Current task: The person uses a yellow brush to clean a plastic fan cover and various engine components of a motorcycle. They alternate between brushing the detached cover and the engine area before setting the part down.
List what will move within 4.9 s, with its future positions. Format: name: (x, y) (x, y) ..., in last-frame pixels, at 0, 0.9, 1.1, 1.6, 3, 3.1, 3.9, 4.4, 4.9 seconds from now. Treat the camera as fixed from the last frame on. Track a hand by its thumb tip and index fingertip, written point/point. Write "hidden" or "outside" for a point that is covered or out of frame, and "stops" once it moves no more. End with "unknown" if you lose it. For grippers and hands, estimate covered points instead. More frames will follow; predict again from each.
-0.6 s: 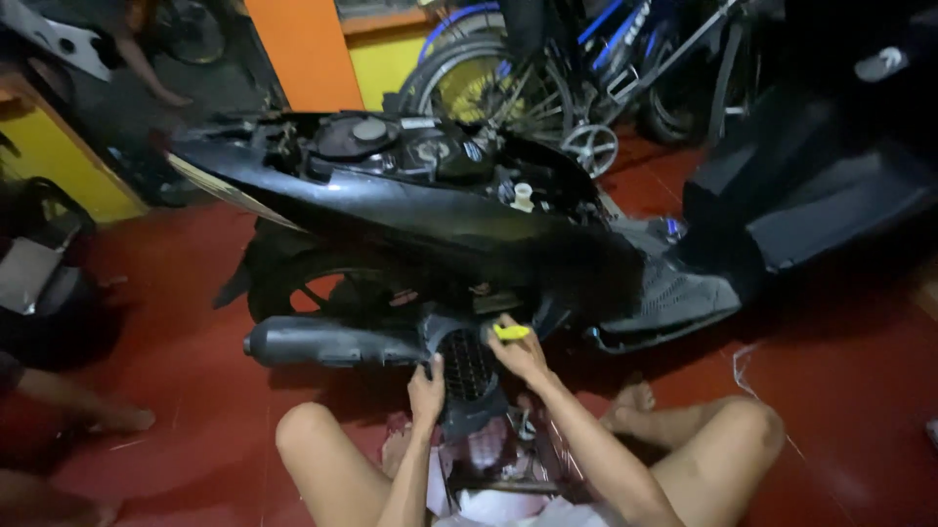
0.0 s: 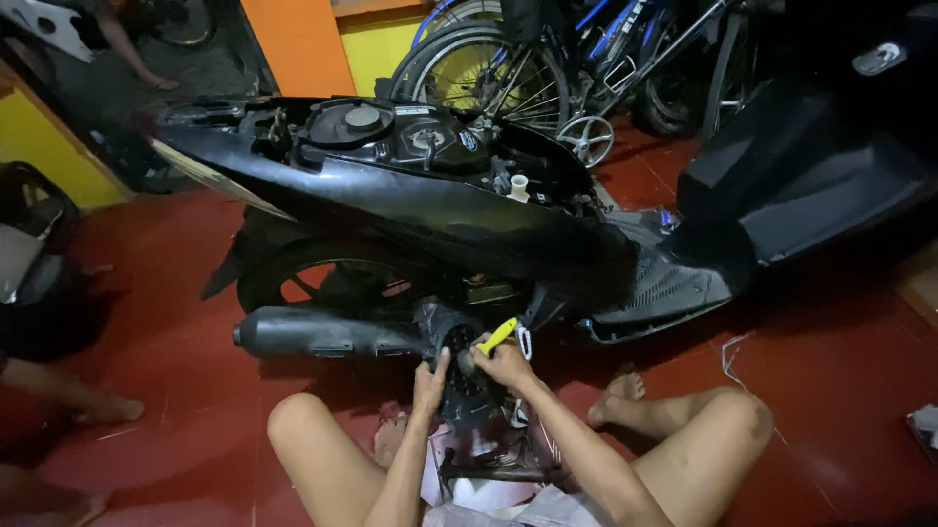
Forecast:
yellow-handled brush: (491, 341) (497, 331) (473, 361) (495, 347) (531, 305) (523, 314) (527, 339) (538, 331) (543, 326)
black plastic fan cover: (465, 375) (456, 371) (458, 370) (466, 374) (467, 338) (464, 338) (476, 350) (470, 364) (453, 345)
left hand: (449, 347)/(449, 367) (429, 345)/(428, 365) (431, 346)/(435, 365) (442, 353)/(446, 368) (478, 382)/(456, 366) (479, 383)/(456, 367) (485, 380)/(463, 376) (482, 380)/(469, 384) (426, 328)/(420, 332)
right hand: (468, 355)/(471, 345) (479, 338)/(490, 334) (456, 353)/(461, 336) (474, 359)/(479, 358) (504, 311)/(512, 314) (497, 318)/(506, 321) (494, 334)/(507, 338) (499, 332)/(505, 338) (503, 324)/(505, 330)

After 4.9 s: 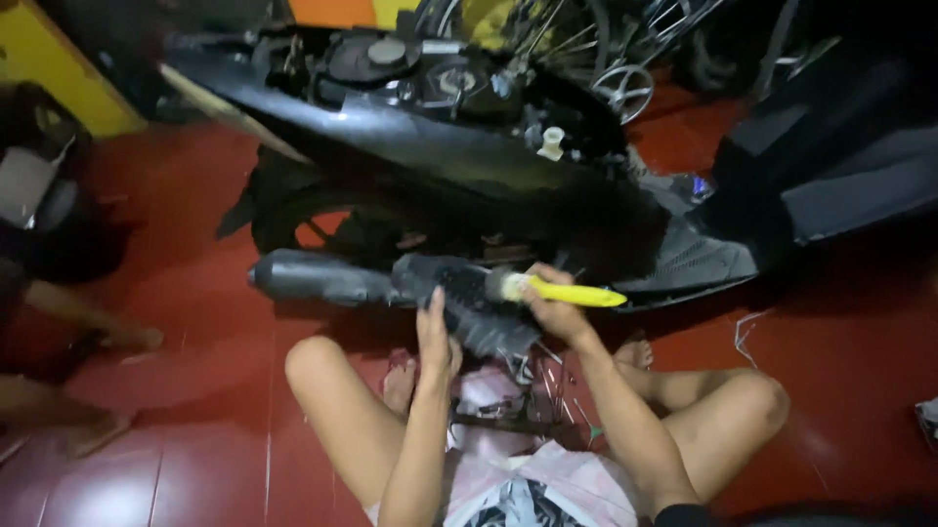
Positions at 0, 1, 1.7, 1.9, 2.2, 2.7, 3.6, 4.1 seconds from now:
yellow-handled brush: (560, 291) (544, 288) (543, 295) (553, 282) (556, 288) (571, 278) (552, 306) (490, 362)
left hand: (440, 285)/(433, 287) (465, 294)/(483, 312) (458, 294)/(478, 323) (461, 300)/(479, 330) (463, 301)/(476, 332) (469, 306)/(477, 336) (484, 330)/(475, 359) (470, 337)/(458, 321)
right hand: (519, 287)/(521, 292) (512, 282)/(511, 279) (505, 291)/(508, 293) (523, 268)/(524, 273) (520, 277)/(528, 289) (533, 275)/(543, 285) (525, 296)/(531, 306) (478, 337)/(485, 327)

